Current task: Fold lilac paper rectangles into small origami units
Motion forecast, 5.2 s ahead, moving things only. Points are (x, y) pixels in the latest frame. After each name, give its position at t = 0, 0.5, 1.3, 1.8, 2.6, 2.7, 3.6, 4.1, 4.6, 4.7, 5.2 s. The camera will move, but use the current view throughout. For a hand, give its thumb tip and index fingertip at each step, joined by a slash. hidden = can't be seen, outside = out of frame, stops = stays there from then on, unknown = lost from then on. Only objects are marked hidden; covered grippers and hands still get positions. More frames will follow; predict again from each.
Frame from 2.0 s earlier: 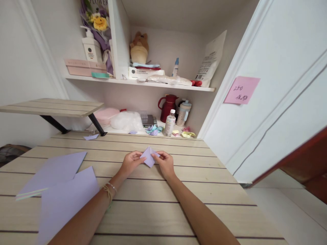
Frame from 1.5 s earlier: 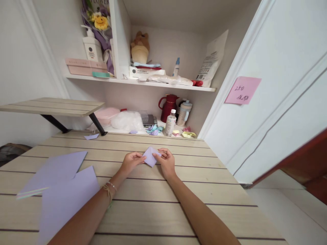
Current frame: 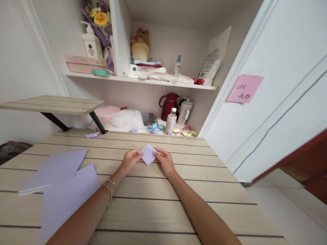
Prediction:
folded lilac origami paper: (148, 154) (150, 158) (149, 153) (148, 151) (148, 149) (149, 149) (152, 157) (153, 157) (154, 158) (153, 159) (153, 161)
left hand: (144, 154)/(145, 154) (147, 157)/(146, 158) (145, 153)/(144, 155) (144, 152)/(143, 153) (144, 152)/(143, 153) (146, 153)/(145, 154) (147, 158)/(148, 153) (148, 160)/(148, 156) (148, 159)/(148, 156) (148, 159)/(148, 156) (151, 169)/(152, 157)
right hand: (155, 154)/(153, 151) (155, 153)/(154, 153) (158, 150)/(152, 152) (154, 152)/(149, 155) (151, 154)/(152, 158) (153, 153)/(153, 156) (159, 162)/(156, 153) (160, 159)/(158, 155) (158, 166)/(155, 156) (157, 166)/(155, 156) (158, 163)/(154, 158)

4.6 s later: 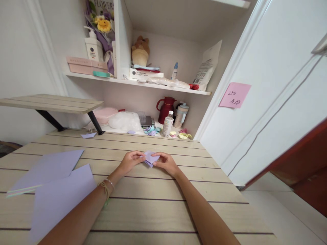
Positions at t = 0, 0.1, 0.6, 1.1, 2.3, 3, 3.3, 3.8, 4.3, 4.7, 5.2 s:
left hand: (146, 159)/(145, 157) (145, 159)/(145, 157) (148, 169)/(149, 158) (146, 164)/(147, 159) (144, 156)/(143, 155) (143, 155)/(143, 153) (145, 159)/(146, 155) (146, 160)/(147, 156) (148, 162)/(149, 162) stops
right hand: (155, 166)/(152, 157) (154, 166)/(152, 157) (155, 163)/(151, 158) (154, 165)/(151, 157) (159, 159)/(158, 156) (159, 159)/(159, 158) (159, 157)/(159, 156) (154, 158)/(154, 155) (155, 156)/(155, 150) (150, 160)/(152, 149) (152, 157)/(150, 151)

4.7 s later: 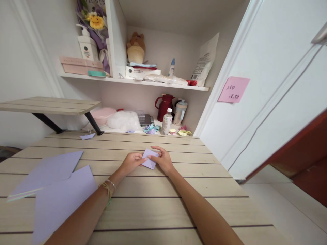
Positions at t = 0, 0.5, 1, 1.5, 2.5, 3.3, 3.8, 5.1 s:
folded lilac origami paper: (150, 159) (148, 160) (144, 157) (147, 161) (143, 163) (152, 163) (151, 157) (149, 154)
left hand: (147, 160)/(146, 162) (147, 161)/(147, 161) (143, 156)/(140, 148) (146, 162)/(146, 158) (144, 156)/(143, 154) (146, 160)/(148, 159) (146, 158)/(144, 159) (142, 155)/(142, 153)
right hand: (150, 158)/(151, 148) (152, 155)/(150, 149) (152, 165)/(148, 156) (153, 155)/(152, 158) (148, 160)/(150, 153) (153, 153)/(151, 148) (151, 156)/(151, 158) (153, 158)/(152, 152)

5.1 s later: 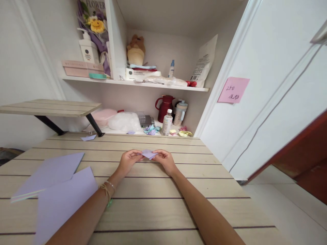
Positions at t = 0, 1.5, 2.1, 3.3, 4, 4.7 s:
folded lilac origami paper: (149, 154) (149, 153) (147, 158) (147, 160) (145, 157) (146, 160)
left hand: (143, 156)/(142, 154) (144, 157)/(144, 156) (148, 164)/(146, 160) (149, 166)/(147, 165) (147, 161)/(148, 160) (146, 162)/(147, 154)

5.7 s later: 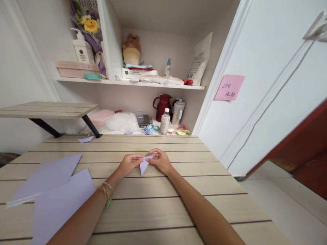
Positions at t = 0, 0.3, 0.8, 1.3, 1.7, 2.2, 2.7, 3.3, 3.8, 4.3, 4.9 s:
folded lilac origami paper: (145, 164) (144, 163) (144, 163) (144, 159) (143, 155) (144, 158) (145, 160) (141, 160) (146, 157) (146, 159) (146, 161)
left hand: (144, 161)/(146, 157) (143, 159)/(143, 157) (143, 159)/(144, 156) (141, 157)/(141, 155) (140, 155)/(139, 153) (140, 155)/(140, 152) (142, 160)/(140, 153) (140, 156)/(140, 155) (143, 162)/(140, 158) (143, 159)/(143, 154) (143, 159)/(142, 159)
right hand: (148, 161)/(149, 154) (149, 155)/(149, 155) (149, 154)/(150, 156) (146, 157)/(147, 157) (148, 156)/(146, 156) (148, 158)/(147, 156) (151, 158)/(147, 155) (146, 163)/(145, 157) (151, 155)/(150, 155) (150, 155)/(149, 154) (146, 161)/(146, 159)

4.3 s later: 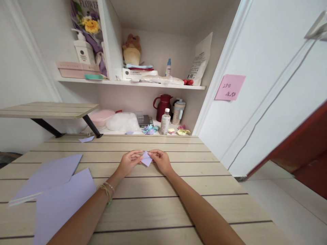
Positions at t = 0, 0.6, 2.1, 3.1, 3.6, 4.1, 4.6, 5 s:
right hand: (150, 154)/(149, 154) (147, 161)/(146, 158) (150, 155)/(148, 153) (150, 155)/(149, 151) (149, 156)/(146, 157) (149, 154)/(148, 158) (149, 161)/(146, 154) (149, 160)/(148, 157)

